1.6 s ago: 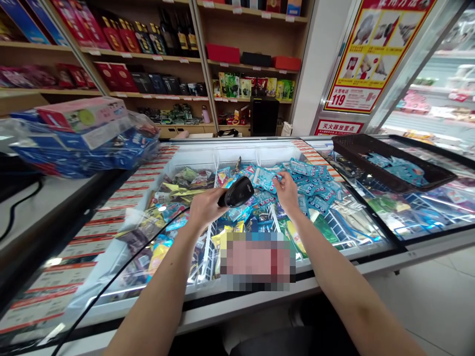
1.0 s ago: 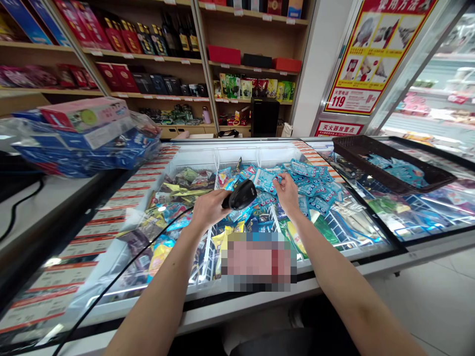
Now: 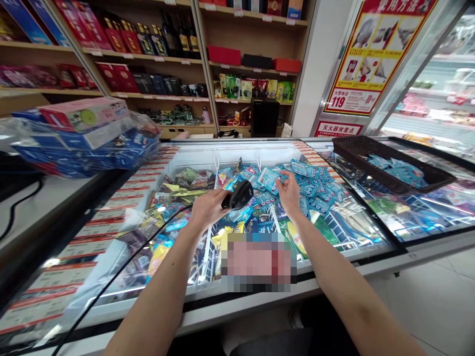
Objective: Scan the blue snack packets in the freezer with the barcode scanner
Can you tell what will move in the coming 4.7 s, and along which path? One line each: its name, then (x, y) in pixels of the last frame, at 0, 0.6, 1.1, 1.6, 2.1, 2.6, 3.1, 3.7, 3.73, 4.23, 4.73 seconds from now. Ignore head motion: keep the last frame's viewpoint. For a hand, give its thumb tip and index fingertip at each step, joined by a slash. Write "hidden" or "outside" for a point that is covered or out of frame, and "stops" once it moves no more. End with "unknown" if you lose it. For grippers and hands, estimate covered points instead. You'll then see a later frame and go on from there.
black barcode scanner: (240, 196) (240, 194) (243, 196) (243, 196) (243, 196) (243, 196) (237, 199) (318, 157) (319, 157) (307, 165) (301, 161)
left hand: (229, 205)/(231, 195) (234, 209)/(237, 192) (228, 194)/(219, 167) (244, 200)/(238, 185) (159, 183)/(195, 231) (205, 184)/(230, 211) (218, 223)/(215, 210) (255, 216)/(253, 194) (249, 213)/(248, 196) (255, 195)/(253, 185) (263, 188)/(253, 180)
right hand: (279, 181)/(281, 174) (279, 182)/(281, 179) (277, 190)/(278, 166) (270, 182)/(266, 186) (312, 164)/(303, 205) (297, 171)/(283, 208) (279, 211)/(272, 232) (311, 169)/(307, 160) (316, 167)/(310, 160) (315, 173)/(304, 173) (304, 176)/(303, 177)

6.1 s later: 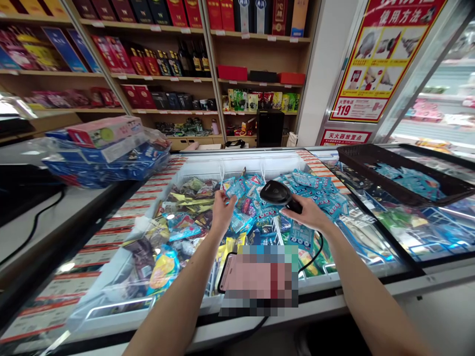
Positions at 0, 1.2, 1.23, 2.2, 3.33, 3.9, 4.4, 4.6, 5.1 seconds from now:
black barcode scanner: (278, 195) (274, 204) (274, 204) (286, 188) (288, 185) (286, 187) (288, 172) (283, 177) (282, 190)
blue snack packet: (235, 188) (232, 185) (232, 185) (216, 190) (217, 194) stops
blue snack packet: hidden hidden hidden hidden (267, 194) (255, 187) (248, 186) (248, 187) (252, 188)
left hand: (236, 196)/(229, 194) (227, 193)/(224, 194) (227, 193)/(224, 194) (211, 193)/(207, 191) (264, 201)/(261, 186) (254, 195)/(247, 184) (246, 191)/(240, 180) (246, 191)/(241, 183) (246, 191)/(244, 184)
right hand: (284, 212)/(284, 204) (282, 221)/(281, 214) (282, 221)/(281, 214) (289, 204)/(291, 199) (291, 200)/(293, 198) (290, 201)/(291, 198) (291, 189)/(294, 178) (292, 193)/(292, 178) (293, 204)/(290, 191)

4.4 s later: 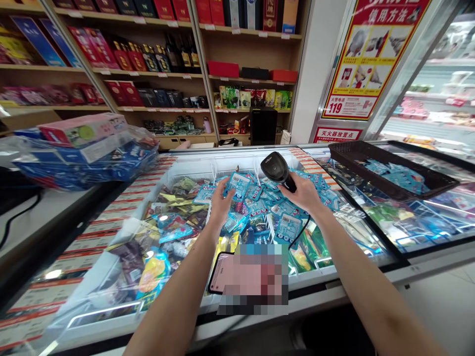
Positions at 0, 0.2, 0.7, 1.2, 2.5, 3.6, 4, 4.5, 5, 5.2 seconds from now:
black barcode scanner: (278, 170) (274, 176) (273, 189) (266, 195) (264, 197) (268, 195) (266, 197) (266, 198) (264, 199) (263, 201)
blue snack packet: (238, 185) (238, 186) (242, 187) (242, 187) (241, 186) (210, 195) stops
left hand: (236, 190)/(231, 179) (236, 190)/(231, 182) (237, 190)/(234, 183) (236, 190)/(233, 183) (237, 189)/(234, 183) (246, 210)/(250, 196) (255, 210)/(243, 205) (245, 206)/(239, 200) (234, 200)/(231, 191) (234, 201)/(232, 190)
right hand: (281, 187)/(284, 176) (283, 191)/(282, 176) (284, 202)/(281, 189) (278, 207)/(276, 194) (276, 207)/(273, 195) (278, 207)/(277, 195) (277, 208)/(276, 196) (276, 208)/(275, 196) (276, 210)/(273, 197) (275, 212)/(272, 199)

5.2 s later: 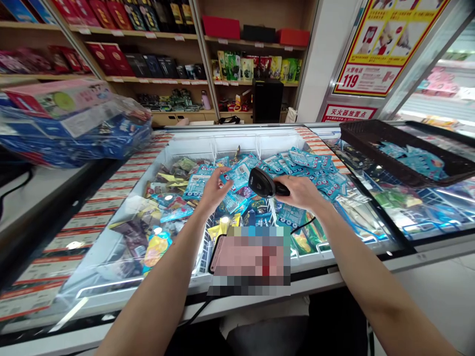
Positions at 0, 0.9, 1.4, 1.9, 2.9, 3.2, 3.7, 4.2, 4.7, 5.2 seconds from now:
black barcode scanner: (264, 184) (262, 185) (262, 184) (267, 180) (271, 176) (269, 178) stops
blue snack packet: (238, 177) (237, 177) (237, 176) (216, 173) (196, 175) stops
blue snack packet: hidden hidden hidden hidden hidden hidden hidden (240, 182) (235, 185) (229, 186)
left hand: (233, 182)/(231, 171) (232, 180)/(232, 169) (232, 181)/(232, 169) (211, 178)/(205, 167) (240, 181)/(240, 168) (249, 175)/(248, 162) (239, 185)/(242, 178) (237, 182)/(236, 178) (234, 181)/(233, 177) (230, 178)/(222, 168)

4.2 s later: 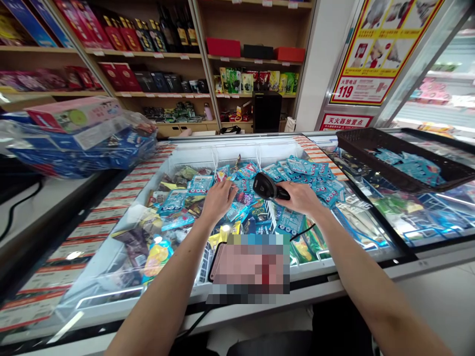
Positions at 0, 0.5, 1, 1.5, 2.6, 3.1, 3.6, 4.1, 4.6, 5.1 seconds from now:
blue snack packet: (240, 190) (236, 193) (229, 194) (226, 179) (232, 181) (225, 182) (202, 187) (191, 189) stops
left hand: (237, 190)/(237, 186) (234, 189)/(234, 185) (230, 186)/(223, 177) (220, 183)/(216, 176) (225, 186)/(223, 180) (220, 184)/(216, 175) (224, 189)/(227, 186) (237, 196)/(243, 185) (233, 192)/(233, 180) (227, 187)/(217, 172)

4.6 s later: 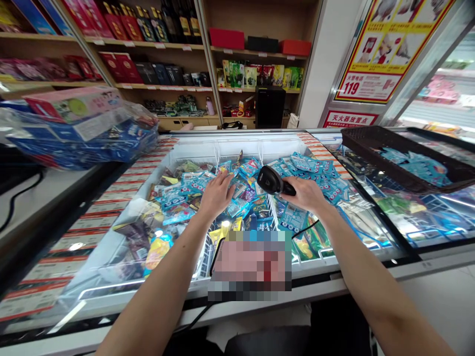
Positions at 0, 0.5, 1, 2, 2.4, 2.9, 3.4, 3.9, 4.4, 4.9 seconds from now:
black barcode scanner: (272, 181) (271, 182) (271, 182) (267, 188) (267, 188) (271, 184) (281, 175) (287, 173) (284, 174) (281, 177)
blue snack packet: (236, 187) (229, 184) (233, 179) (235, 179) (235, 179) (225, 175) (217, 180) (213, 178) stops
left hand: (236, 187)/(236, 175) (230, 183)/(220, 166) (224, 178)/(218, 175) (228, 182)/(220, 187) (228, 182)/(220, 187) (220, 180)/(215, 180) (226, 185)/(229, 181) (243, 193)/(249, 182) (256, 200)/(260, 196) (256, 199)/(258, 187)
right hand: (282, 194)/(282, 182) (281, 195)/(281, 183) (282, 195)/(281, 183) (280, 199)/(277, 187) (280, 200)/(277, 188) (282, 196)/(280, 183) (290, 188)/(291, 177) (295, 186)/(296, 175) (293, 187)/(294, 176) (290, 190)/(291, 178)

